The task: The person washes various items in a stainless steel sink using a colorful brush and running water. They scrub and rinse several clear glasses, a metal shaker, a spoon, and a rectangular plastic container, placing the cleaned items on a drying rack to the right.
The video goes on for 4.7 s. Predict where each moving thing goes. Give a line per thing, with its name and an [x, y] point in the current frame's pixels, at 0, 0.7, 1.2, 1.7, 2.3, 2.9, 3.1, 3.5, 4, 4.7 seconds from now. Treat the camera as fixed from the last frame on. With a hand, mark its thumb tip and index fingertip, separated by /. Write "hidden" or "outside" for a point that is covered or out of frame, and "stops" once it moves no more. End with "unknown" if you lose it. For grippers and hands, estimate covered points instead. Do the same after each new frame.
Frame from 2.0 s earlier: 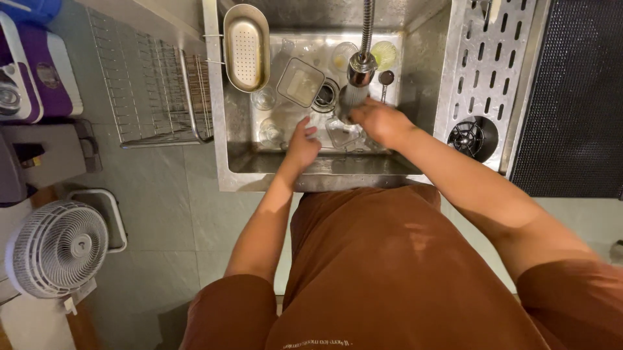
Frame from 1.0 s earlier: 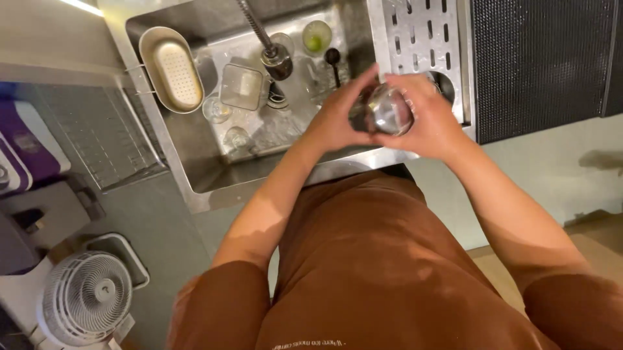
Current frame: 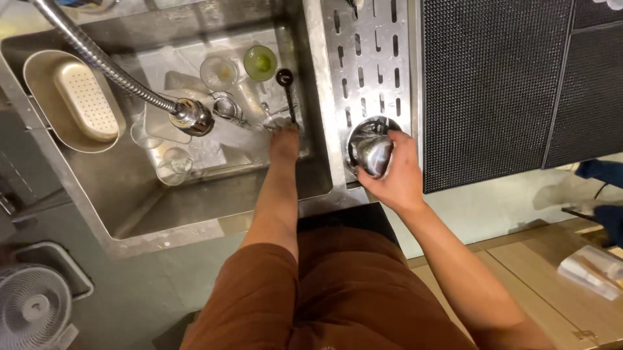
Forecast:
steel shaker cup: [373, 153] [524, 52] [501, 75] stops
small translucent plastic cup: [280, 124] [236, 136] [246, 129] [256, 154] [240, 128] [236, 156] [226, 159] [208, 154] [211, 129] [191, 145]
rainbow sponge brush with white handle: hidden hidden outside [153, 127] [284, 207] [274, 202] [240, 202] [251, 144] [225, 155] [207, 177]
left hand: [293, 135]/[291, 127] [250, 145]/[234, 126] [256, 139]/[239, 115] [240, 138]/[259, 143] [253, 141]/[228, 114] [223, 146]/[236, 148] [231, 162]/[219, 137] [207, 158]/[199, 136] [196, 119]/[214, 121] [183, 130]/[197, 131]
right hand: [360, 171]/[393, 132] [476, 61]/[542, 48] [75, 110]/[35, 33] unknown

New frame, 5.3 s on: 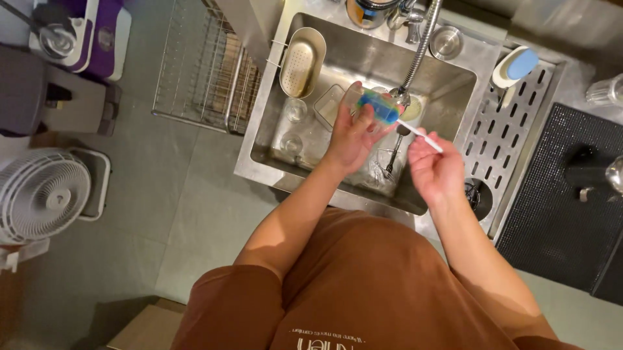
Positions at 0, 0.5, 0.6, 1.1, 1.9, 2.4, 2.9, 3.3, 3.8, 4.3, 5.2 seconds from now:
small translucent plastic cup: [368, 105] [374, 115] [373, 116] [353, 116] [362, 132] [375, 138] [370, 141] [366, 145] [376, 136] [471, 186] [543, 219]
rainbow sponge brush with white handle: [403, 123] [387, 137] [393, 132] [415, 134] hidden hidden hidden hidden hidden hidden hidden
left hand: [372, 106]/[360, 83] [376, 106]/[372, 102] [379, 113]/[367, 100] [363, 119]/[343, 97] [373, 128]/[365, 122] [377, 150]/[370, 126] [375, 154]/[364, 142] [359, 150]/[369, 135] [390, 140]/[370, 121] [373, 147]/[367, 149] [378, 129]/[371, 119]
right hand: [434, 140]/[432, 138] [393, 170]/[384, 157] [405, 152]/[393, 145] [454, 136]/[439, 141] [411, 15]/[425, 23] [440, 159]/[431, 164] [399, 152]/[389, 135] [362, 154]/[362, 157] [386, 167]/[396, 142] [475, 190]/[480, 185] [533, 222]/[553, 220]

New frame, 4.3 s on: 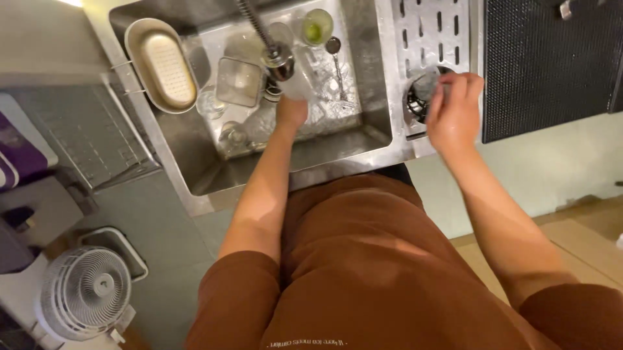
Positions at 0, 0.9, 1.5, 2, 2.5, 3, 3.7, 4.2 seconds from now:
small translucent plastic cup: [428, 89] [524, 81] hidden hidden hidden hidden hidden hidden
translucent plastic measuring cup with handle: [298, 86] [307, 73] [300, 110] [290, 96] [306, 91] [297, 112] [305, 97] [439, 85]
clear faceted glass: [233, 136] [233, 136] [233, 136] [233, 136] [233, 136] [233, 136] [233, 136] [229, 122]
left hand: [316, 88]/[313, 90] [312, 61]/[298, 56] [311, 110]/[306, 114] [311, 103]/[283, 97] [331, 95]/[307, 93] [315, 123]/[287, 98] [319, 102]/[275, 77] [254, 137]/[217, 126]
right hand: [434, 91]/[437, 83] [513, 92]/[537, 76] unknown

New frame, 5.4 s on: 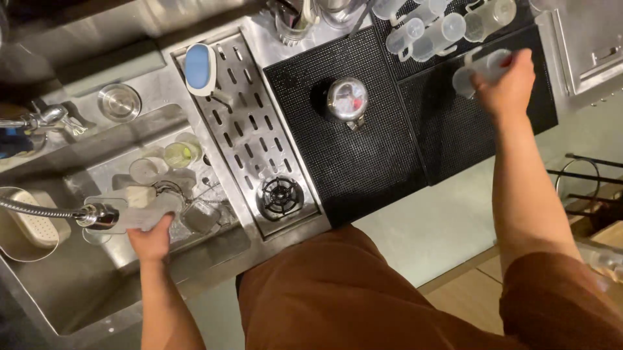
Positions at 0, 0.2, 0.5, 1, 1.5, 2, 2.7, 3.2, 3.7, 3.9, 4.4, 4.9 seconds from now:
translucent plastic measuring cup with handle: [483, 73] [486, 17] [473, 16] hidden hidden hidden hidden hidden hidden hidden hidden hidden
clear faceted glass: [156, 209] [151, 214] [144, 214] [171, 217] [160, 226] [167, 222] [171, 242] [287, 186] [321, 74] [297, 82] [303, 79] [303, 79]
clear faceted glass: [106, 227] [106, 227] [106, 227] [106, 227] [106, 227] [106, 227] [106, 227] [121, 220] [152, 245] [157, 219] [161, 222] [150, 226]
left hand: [171, 211]/[153, 204] [169, 217]/[146, 220] [170, 212]/[150, 206] [153, 208]/[171, 200] [193, 237]/[177, 209] [173, 253]/[139, 207] [170, 260]/[168, 255] [134, 229]/[115, 218] [175, 254]/[154, 234] [180, 226]/[156, 208] [149, 214]/[160, 203] [178, 228]/[172, 223]
right hand: [470, 74]/[506, 65] [470, 37]/[494, 16] [478, 30]/[493, 22] [264, 197]/[260, 203] [142, 233]/[168, 231] [180, 220]/[187, 212] [146, 225]/[168, 235] [272, 206]/[301, 174] [310, 105]/[317, 60] [293, 102]/[290, 54] [224, 188]/[229, 194] [146, 230]/[157, 223]

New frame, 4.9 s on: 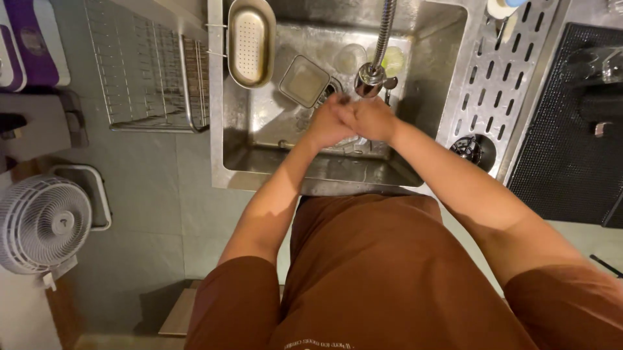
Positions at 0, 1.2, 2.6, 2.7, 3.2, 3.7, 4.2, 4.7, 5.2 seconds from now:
clear faceted glass: [347, 119] [396, 131] [587, 122] stops
black long-handled spoon: [388, 92] [388, 92] [389, 89] [386, 95] [381, 122] [391, 126] [388, 127] [386, 126] [385, 123]
left hand: [360, 135]/[358, 127] [365, 156]/[354, 115] [392, 109]/[394, 106] [400, 114]/[395, 104] [364, 110]/[366, 109] [377, 121]/[371, 123] [371, 119]/[361, 107] [354, 118]/[358, 102] [357, 111]/[363, 98]
right hand: [344, 121]/[348, 120] [403, 107]/[383, 130] [485, 180]/[496, 162] [464, 173]/[470, 158] [395, 132]/[389, 129] [417, 141]/[410, 136] [418, 143]/[409, 138] [417, 140]/[408, 134] [415, 137]/[405, 130]

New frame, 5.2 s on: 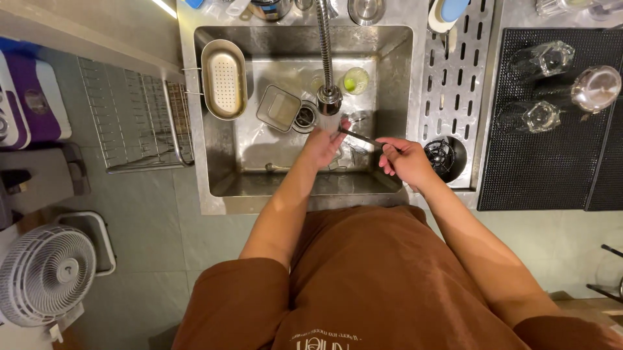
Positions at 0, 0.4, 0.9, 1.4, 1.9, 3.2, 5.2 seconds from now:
black long-handled spoon: [360, 137] [361, 133] [357, 135] [360, 135] [351, 144] [333, 126] hidden
left hand: [334, 129]/[338, 117] [331, 128]/[335, 111] [324, 137]/[322, 135] [337, 130]/[331, 125] [319, 117]/[325, 113] [327, 111]/[335, 104] [312, 144]/[311, 146]
right hand: [386, 147]/[377, 142] [387, 144]/[379, 138] [386, 146]/[378, 142] [388, 145]/[379, 139] [367, 146]/[368, 139] [337, 113]/[340, 115] [554, 48]/[554, 37]

